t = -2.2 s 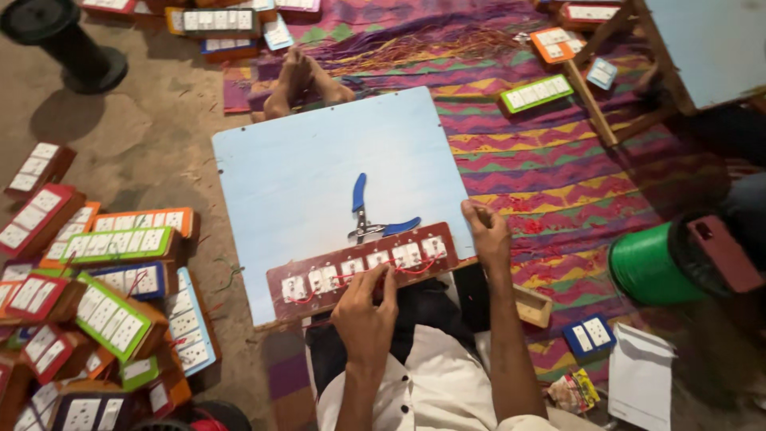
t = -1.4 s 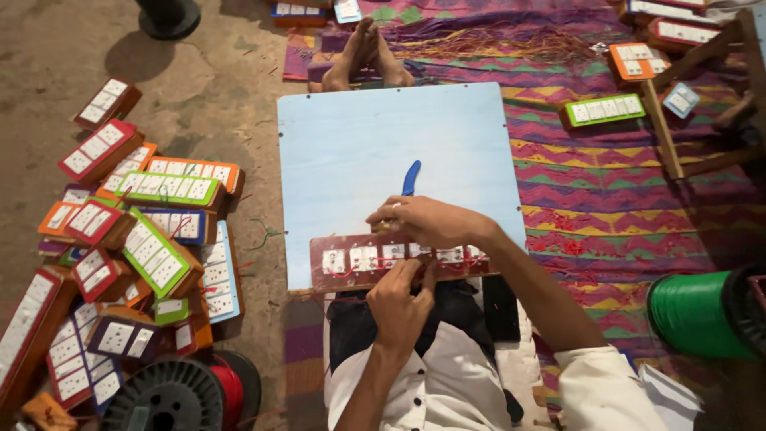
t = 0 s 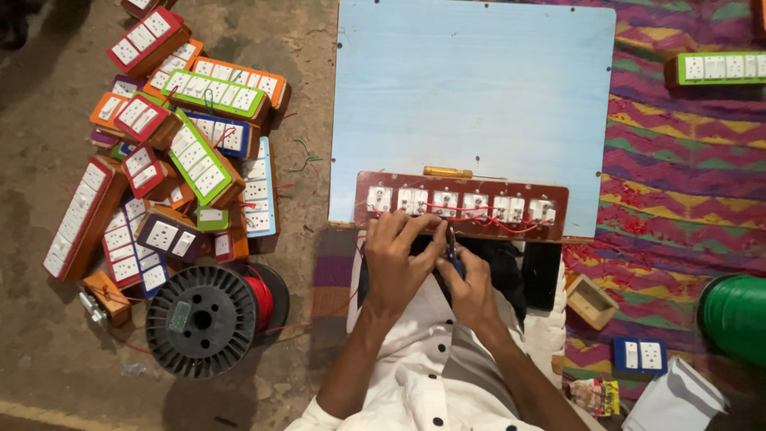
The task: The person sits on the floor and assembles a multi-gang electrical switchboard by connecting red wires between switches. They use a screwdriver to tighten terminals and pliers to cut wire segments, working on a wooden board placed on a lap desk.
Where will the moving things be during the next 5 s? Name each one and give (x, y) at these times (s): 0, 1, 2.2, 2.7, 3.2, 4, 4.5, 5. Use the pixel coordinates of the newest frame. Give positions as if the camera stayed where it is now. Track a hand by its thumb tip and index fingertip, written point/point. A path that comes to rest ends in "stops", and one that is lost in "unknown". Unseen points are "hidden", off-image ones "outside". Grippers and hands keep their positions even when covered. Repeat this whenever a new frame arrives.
blue-handled wire cutter pliers: (454, 253) (501, 262) (523, 246) (527, 246) (531, 172) (501, 119) stops
yellow-handled screwdriver: (461, 174) (461, 174) (461, 174) (461, 174) (461, 174) (483, 212) (466, 220) (477, 233)
red electrical wire: (440, 230) (443, 230) (481, 222) (489, 222) (458, 229) (440, 225) stops
brown multi-gang switchboard panel: (461, 206) (461, 206) (461, 206) (461, 206) (461, 206) (442, 212) (450, 212) (462, 216)
left hand: (443, 228)/(435, 223) (437, 238)/(425, 230) (480, 221)/(473, 223) (512, 230)/(478, 221) (475, 232)/(435, 242) (446, 228)/(428, 218) (445, 224)/(438, 213) (454, 235)/(442, 226)
right hand: (441, 261)/(440, 257) (475, 260)/(488, 248) (507, 262)/(517, 213) (511, 253)/(520, 209) (505, 188)/(532, 153) (501, 198)/(531, 188) (445, 228)/(467, 215) (473, 232)/(468, 224)

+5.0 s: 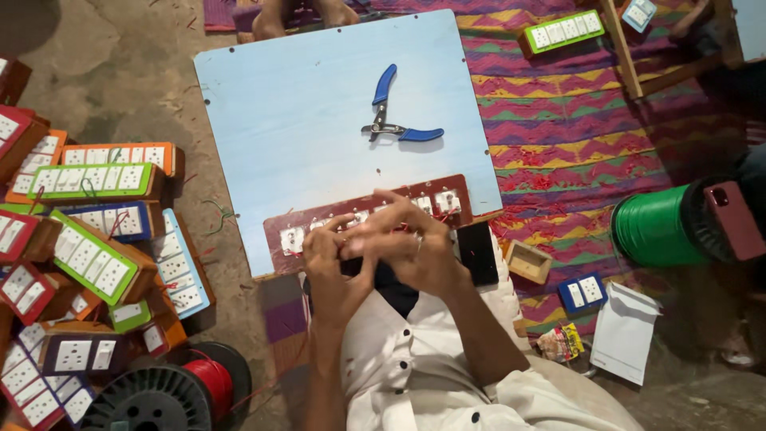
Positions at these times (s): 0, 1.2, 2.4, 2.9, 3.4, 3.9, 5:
yellow-handled screwdriver: (377, 243) (392, 249) (390, 244) (390, 245) (392, 237) (381, 215) (372, 234)
red electrical wire: (347, 243) (342, 231) (349, 232) (350, 228) (352, 226) (366, 227) (354, 225)
brown multi-gang switchboard panel: (369, 224) (352, 220) (354, 222) (353, 220) (356, 215) stops
left hand: (365, 246)/(350, 242) (334, 248)/(321, 238) (340, 246)/(335, 237) (339, 254)/(341, 232) (347, 241)/(348, 226) (356, 244)/(361, 223) (353, 238)/(354, 217)
right hand: (374, 243)/(365, 239) (369, 234)/(367, 226) (363, 230)/(364, 222) (362, 227)/(362, 218) (364, 228)/(365, 219) (376, 229)/(363, 194) (367, 230)/(357, 224)

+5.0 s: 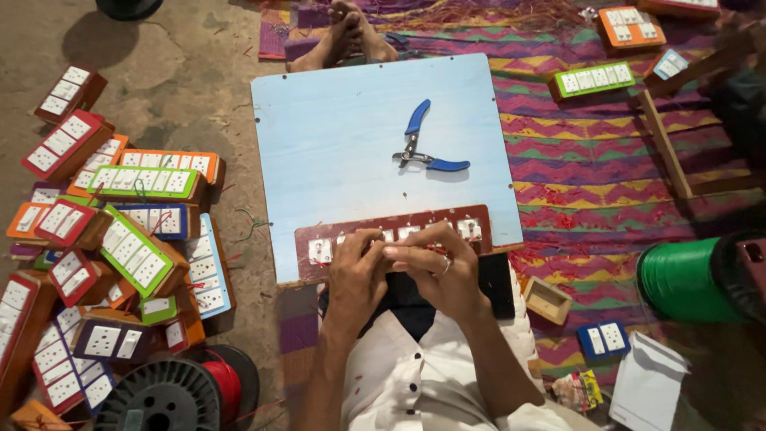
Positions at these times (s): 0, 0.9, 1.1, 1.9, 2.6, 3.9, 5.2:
blue-handled wire cutter pliers: (416, 147) (416, 147) (416, 147) (416, 147) (416, 147) (490, 143) (335, 300)
yellow-handled screwdriver: (405, 259) (410, 262) (405, 264) (410, 259) (428, 239) (369, 217) (369, 217)
red electrical wire: (385, 249) (394, 251) (387, 252) (386, 252) (395, 253) (389, 254) (296, 285)
brown multi-gang switchboard panel: (394, 242) (391, 241) (393, 241) (387, 244) (388, 243) (388, 247) (382, 251)
left hand: (383, 262)/(387, 242) (376, 266)/(390, 243) (378, 264)/(388, 242) (375, 270)/(386, 246) (381, 266)/(387, 249) (386, 265)/(385, 252) (293, 285)/(284, 279)
right hand: (399, 255)/(392, 248) (400, 262)/(394, 254) (397, 269)/(394, 253) (397, 257)/(398, 242) (426, 247)/(441, 232) (488, 148)/(471, 152) (328, 310)/(318, 312)

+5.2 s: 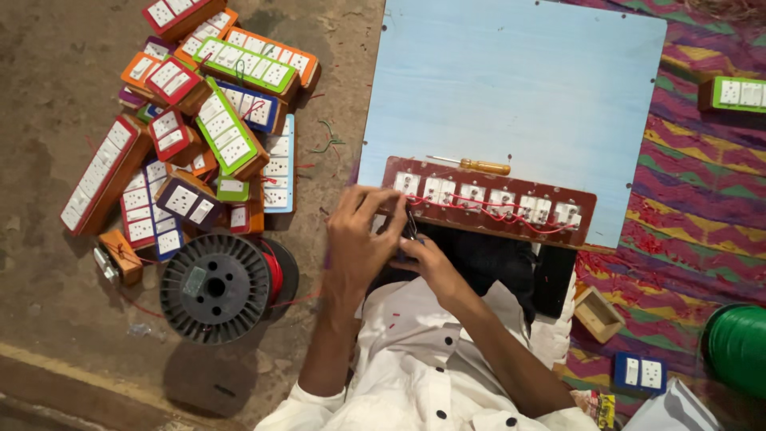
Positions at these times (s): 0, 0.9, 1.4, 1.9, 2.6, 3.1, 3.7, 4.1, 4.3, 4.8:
blue-handled wire cutter pliers: (413, 233) (423, 241) (446, 262) (498, 247) (516, 255) (546, 195) (506, 107) stops
yellow-handled screwdriver: (475, 165) (475, 165) (475, 165) (475, 165) (475, 165) (475, 165) (519, 153) (468, 175) (467, 182) (464, 205)
red electrical wire: (405, 201) (405, 215) (424, 251) (457, 210) (490, 227) (475, 217) (425, 202) (420, 205) (423, 206) (427, 207)
brown multi-gang switchboard panel: (486, 202) (486, 202) (486, 202) (486, 202) (486, 202) (486, 202) (493, 201) (500, 202) stops
left hand: (401, 200)/(397, 191) (402, 216)/(399, 205) (431, 245)/(408, 252) (443, 211)/(422, 227) (503, 249)/(467, 229) (482, 236)/(454, 214) (429, 195)/(410, 192) (435, 199)/(420, 187) (436, 200)/(419, 190) (432, 203)/(424, 195)
right hand: (406, 240)/(393, 238) (406, 246)/(407, 231) (434, 261)/(442, 256) (486, 241)/(503, 219) (500, 248)/(518, 250) (533, 192)/(564, 169) (503, 159)/(524, 134) (470, 177)/(476, 148) (476, 178)/(481, 155) (441, 222)/(448, 197)

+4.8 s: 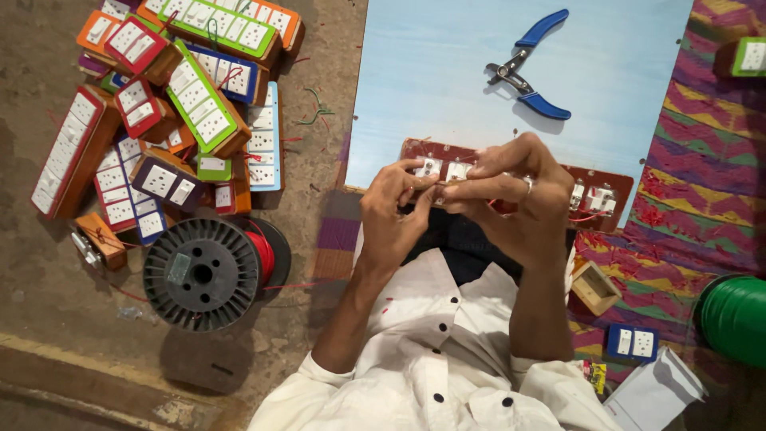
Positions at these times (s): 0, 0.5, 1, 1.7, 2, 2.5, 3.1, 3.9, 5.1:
yellow-handled screwdriver: (469, 189) (508, 179) (501, 219) (468, 223) (471, 218) (472, 219) (467, 217) (457, 177) (450, 206)
left hand: (434, 186)/(425, 179) (437, 180)/(411, 180) (405, 197)/(405, 200) (414, 198)/(408, 188) (412, 199)/(409, 188) (408, 200)/(417, 183) (416, 187)/(420, 179) (436, 191)/(429, 170) (432, 194)/(428, 174)
right hand: (447, 214)/(455, 188) (516, 184)/(511, 171) (459, 207)/(472, 200) (443, 199)/(447, 194) (444, 190)/(451, 183) (444, 187)/(453, 183) (444, 190)/(451, 181) (463, 178)/(475, 169) (439, 204)/(435, 186)

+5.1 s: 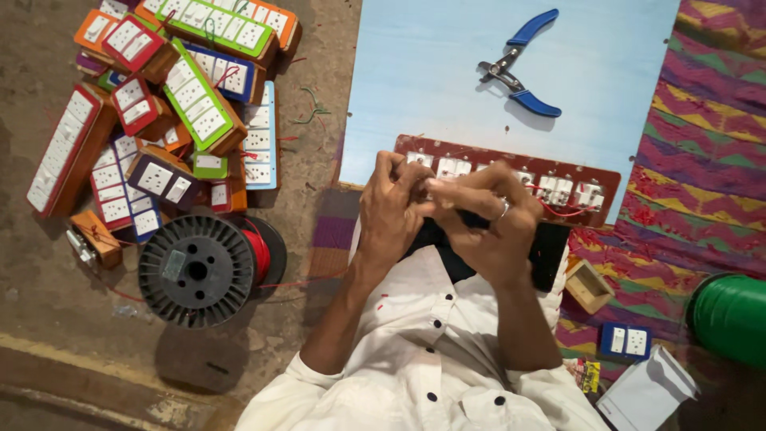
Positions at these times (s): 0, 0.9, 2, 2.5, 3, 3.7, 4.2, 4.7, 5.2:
blue-handled wire cutter pliers: (509, 71) (509, 71) (509, 71) (518, 69) (721, 162) (556, 261) (550, 259) (588, 261) (579, 263)
yellow-handled screwdriver: (440, 201) (425, 208) (632, 136) (450, 126) stops
red electrical wire: (424, 189) (423, 186) (560, 87) (532, 112) (526, 113) (575, 159) (558, 224) (555, 206) (570, 233)
brown multi-gang switchboard panel: (505, 181) (510, 181) (521, 174) (504, 178) (503, 176) (509, 169) stops
left hand: (428, 192)/(424, 172) (430, 195)/(430, 173) (548, 220)/(556, 199) (522, 223)/(533, 195) (531, 218)/(540, 185) (547, 201)/(560, 194) (546, 212)/(560, 197) (540, 209)/(553, 197) (559, 234)/(564, 222)
right hand: (434, 201)/(429, 183) (427, 207)/(440, 192) (603, 107)/(590, 106) (522, 66)/(520, 22) (710, 165)/(657, 175) (537, 269)/(540, 258) (545, 273)/(530, 253) (562, 280)/(562, 253) (555, 241)/(582, 213)

